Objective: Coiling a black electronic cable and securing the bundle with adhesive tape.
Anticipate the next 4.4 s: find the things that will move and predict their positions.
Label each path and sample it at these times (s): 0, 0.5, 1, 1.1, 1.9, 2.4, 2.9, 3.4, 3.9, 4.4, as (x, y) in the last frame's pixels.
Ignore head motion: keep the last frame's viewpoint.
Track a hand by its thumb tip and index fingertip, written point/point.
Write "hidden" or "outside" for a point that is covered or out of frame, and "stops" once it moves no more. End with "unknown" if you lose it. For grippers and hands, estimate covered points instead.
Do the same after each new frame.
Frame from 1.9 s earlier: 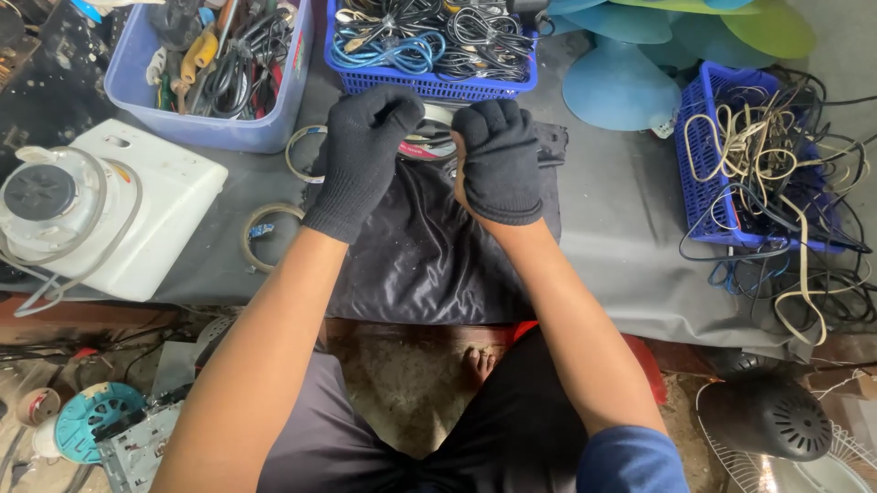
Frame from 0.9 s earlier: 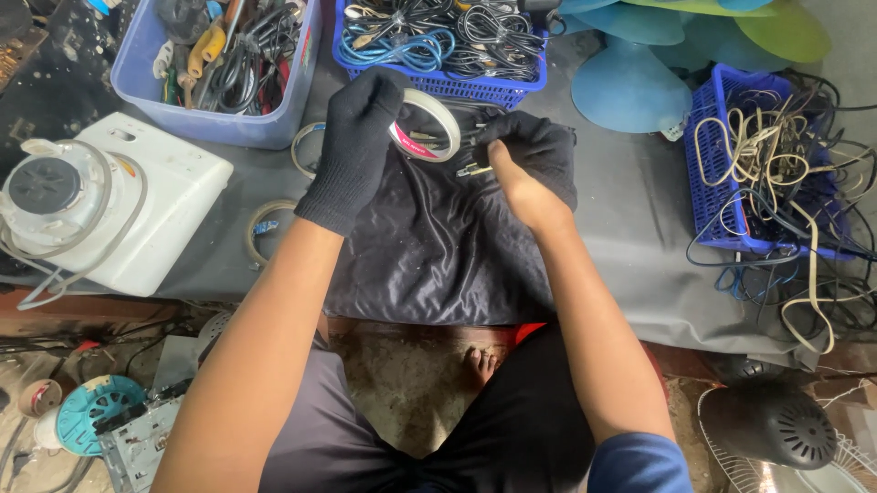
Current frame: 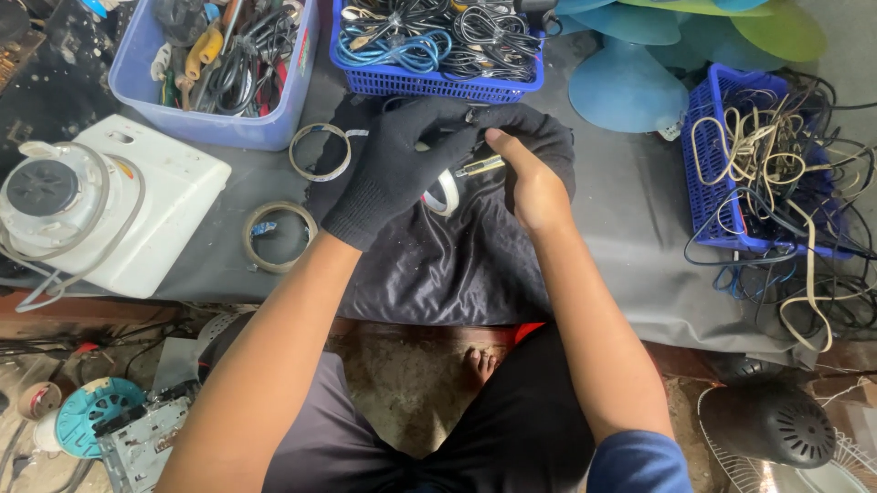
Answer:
clear tape roll with red and white core: (437, 189) (440, 181) (446, 178) (446, 179) (430, 146) (430, 139) (434, 140) (430, 142) (417, 139) (399, 129)
left hand: (487, 130)/(483, 122) (465, 126)/(465, 124) (457, 120)/(459, 121) (460, 121)/(461, 122) (420, 84)/(437, 79) (406, 80)/(416, 61) (412, 82)/(422, 65) (411, 84)/(422, 68) (402, 84)/(415, 70) (375, 123)/(394, 61)
right hand: (481, 140)/(490, 140) (478, 117)/(506, 135) (467, 142)/(487, 151) (470, 131)/(495, 128) (484, 184)/(456, 171) (490, 166)/(454, 159) (462, 139)/(470, 155) (475, 143)/(477, 147) (492, 132)/(481, 126) (509, 136)/(504, 128)

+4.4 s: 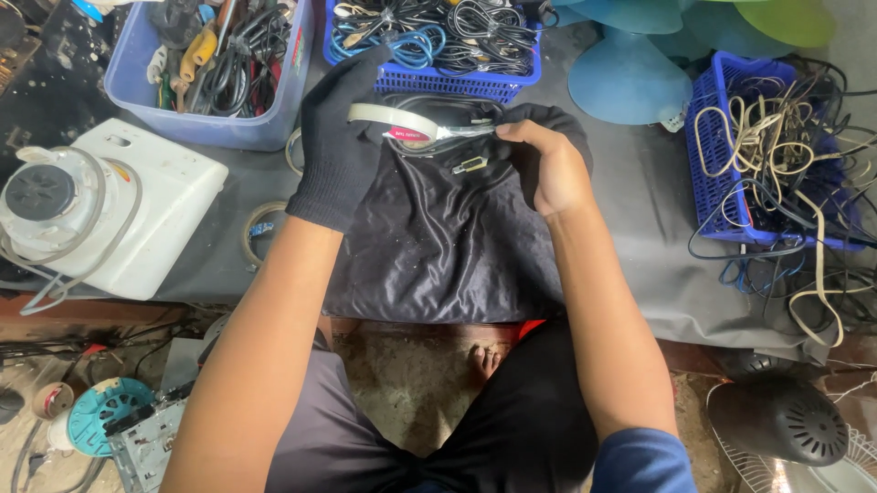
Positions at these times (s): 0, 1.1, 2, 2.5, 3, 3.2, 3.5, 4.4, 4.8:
clear tape roll with red and white core: (392, 125) (329, 119) (334, 132) stops
left hand: (367, 119)/(384, 56) (283, 56)/(303, 44) (434, 141)/(446, 114) (491, 135)/(481, 115) (456, 124)/(448, 125) (455, 123)/(445, 129) (484, 146)/(483, 138) (540, 175)/(520, 176) (509, 195)/(499, 190)
right hand: (503, 129)/(499, 121) (332, 129)/(338, 134) (472, 55)/(461, 44) (456, 76)/(464, 83) (469, 150)/(470, 125) (478, 128)/(511, 72) (510, 96)/(556, 46) (440, 89)/(535, 23) (552, 47)/(605, 35)

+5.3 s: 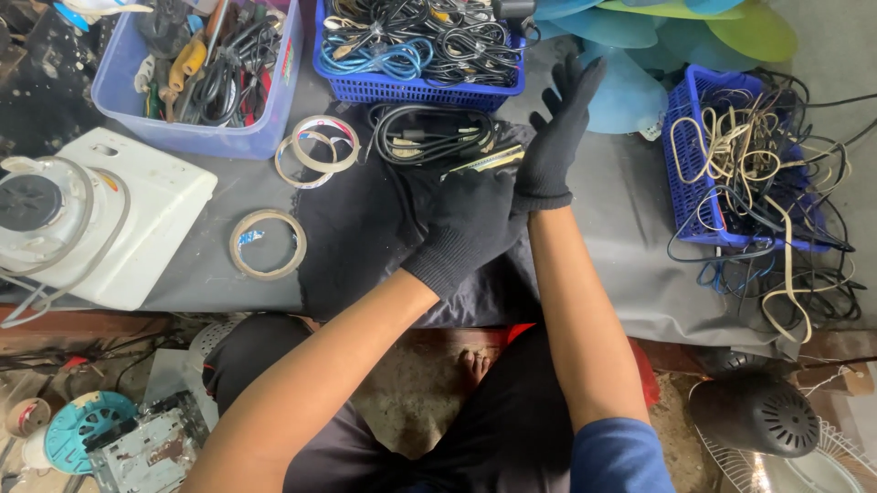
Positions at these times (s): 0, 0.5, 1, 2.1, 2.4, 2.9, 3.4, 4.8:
coiled black cable: (432, 134) (432, 134) (447, 139) (449, 134) (450, 132) (453, 132) (453, 124) (464, 112)
left hand: (525, 212)/(500, 197) (526, 231)/(503, 231) (447, 168)/(428, 94) (436, 142)/(434, 102) (441, 151)/(436, 102) (440, 148)/(439, 99) (453, 165)/(447, 80) (475, 151)/(442, 77)
right hand: (601, 77)/(573, 57) (510, 101)/(520, 52) (486, 146)/(475, 114) (477, 123)/(490, 114) (473, 119)/(484, 111) (475, 118)/(477, 107) (486, 111)/(483, 95) (502, 129)/(502, 118)

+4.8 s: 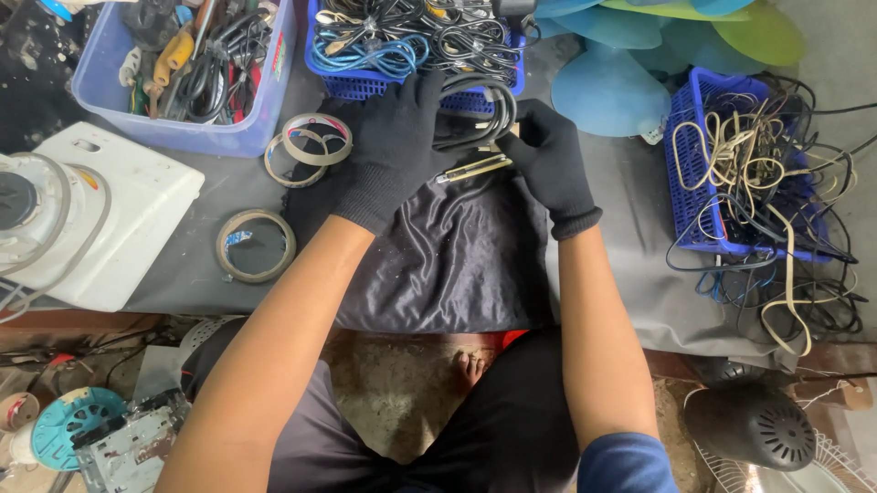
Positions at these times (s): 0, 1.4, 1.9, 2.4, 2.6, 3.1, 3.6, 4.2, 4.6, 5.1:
clear tape roll with red and white core: (317, 138) (317, 138) hidden hidden hidden (384, 107) (449, 100) (457, 98) (483, 90) (470, 95)
coiled black cable: (456, 115) (444, 118) (334, 107) (306, 115) (299, 114) (340, 123) (391, 123) (417, 124) (429, 132) (416, 122)
left hand: (469, 154)/(435, 77) (442, 163)/(416, 127) (338, 152)/(305, 126) (320, 160)/(289, 135) (321, 156)/(285, 135) (364, 147)/(339, 114) (424, 141)/(405, 126) (442, 147)/(426, 133) (456, 158)/(434, 129) (449, 139)/(428, 130)
right hand: (496, 132)/(496, 121) (459, 122)/(452, 111) (394, 119)/(386, 125) (348, 177)/(332, 167) (338, 158)/(311, 149) (395, 103)/(389, 119) (455, 115)/(439, 127) (451, 114)/(430, 107) (478, 110)/(469, 136) (469, 116)/(455, 125)

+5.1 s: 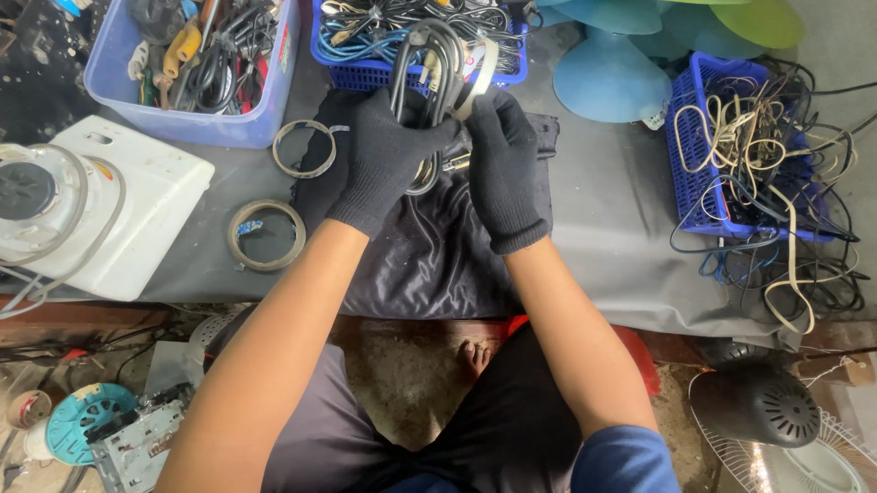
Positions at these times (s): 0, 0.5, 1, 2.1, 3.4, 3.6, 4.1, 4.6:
clear tape roll with red and white core: (477, 78) (474, 76) (486, 85) (475, 146) (449, 158) (445, 160) (468, 185) (472, 177)
coiled black cable: (423, 107) (431, 109) (438, 118) (435, 117) (408, 103) (436, 110) (448, 118) (454, 111)
left hand: (456, 123)/(435, 114) (454, 128)/(436, 121) (463, 139)/(453, 121) (462, 139)/(457, 117) (442, 127)/(415, 111) (437, 136)/(422, 109) (449, 134)/(427, 110) (461, 146)/(434, 107)
right hand: (477, 98)/(463, 107) (475, 102)/(464, 118) (491, 92)/(479, 118) (460, 135)/(468, 123) (481, 145)/(475, 145) (450, 147)/(448, 149) (440, 135)/(452, 154) (461, 134)/(463, 143)

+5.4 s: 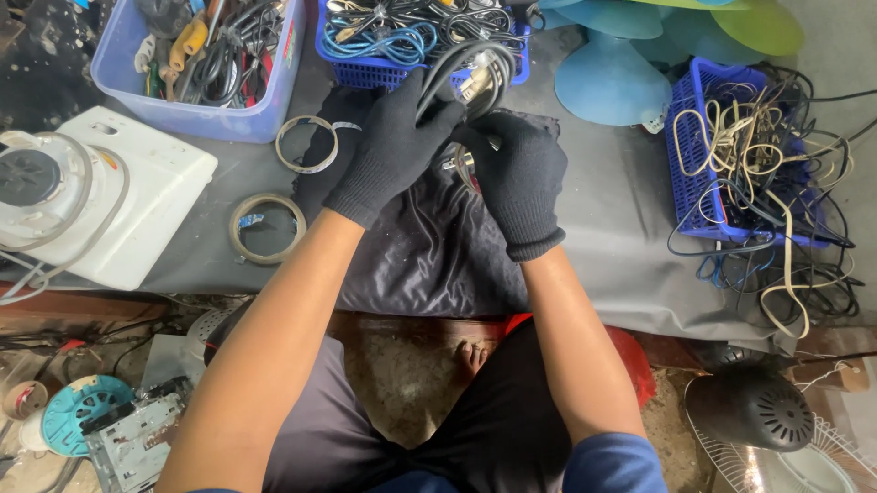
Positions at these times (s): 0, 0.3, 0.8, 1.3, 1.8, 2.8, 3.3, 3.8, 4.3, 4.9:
clear tape roll with red and white core: (471, 164) (472, 162) (471, 147) (475, 148) (474, 146) (477, 146) hidden hidden hidden hidden
coiled black cable: (452, 107) (446, 104) (444, 103) (449, 107) (446, 101) (443, 107) (458, 123) (471, 137) (477, 126) (487, 128)
left hand: (458, 107)/(443, 109) (448, 103)/(439, 106) (466, 115)/(451, 99) (475, 115)/(447, 108) (466, 108)/(439, 106) (466, 116)/(443, 118) (479, 133)/(462, 105) (472, 176)/(471, 103) (472, 158)/(480, 65) (483, 157)/(489, 89)
right hand: (456, 127)/(467, 139) (455, 130)/(463, 138) (458, 136)/(463, 131) (474, 136)/(466, 128) (470, 133)/(474, 120) (470, 135)/(476, 156) (485, 147)/(469, 139) (469, 120)/(465, 102) (483, 134)/(467, 103) (497, 124)/(489, 96)

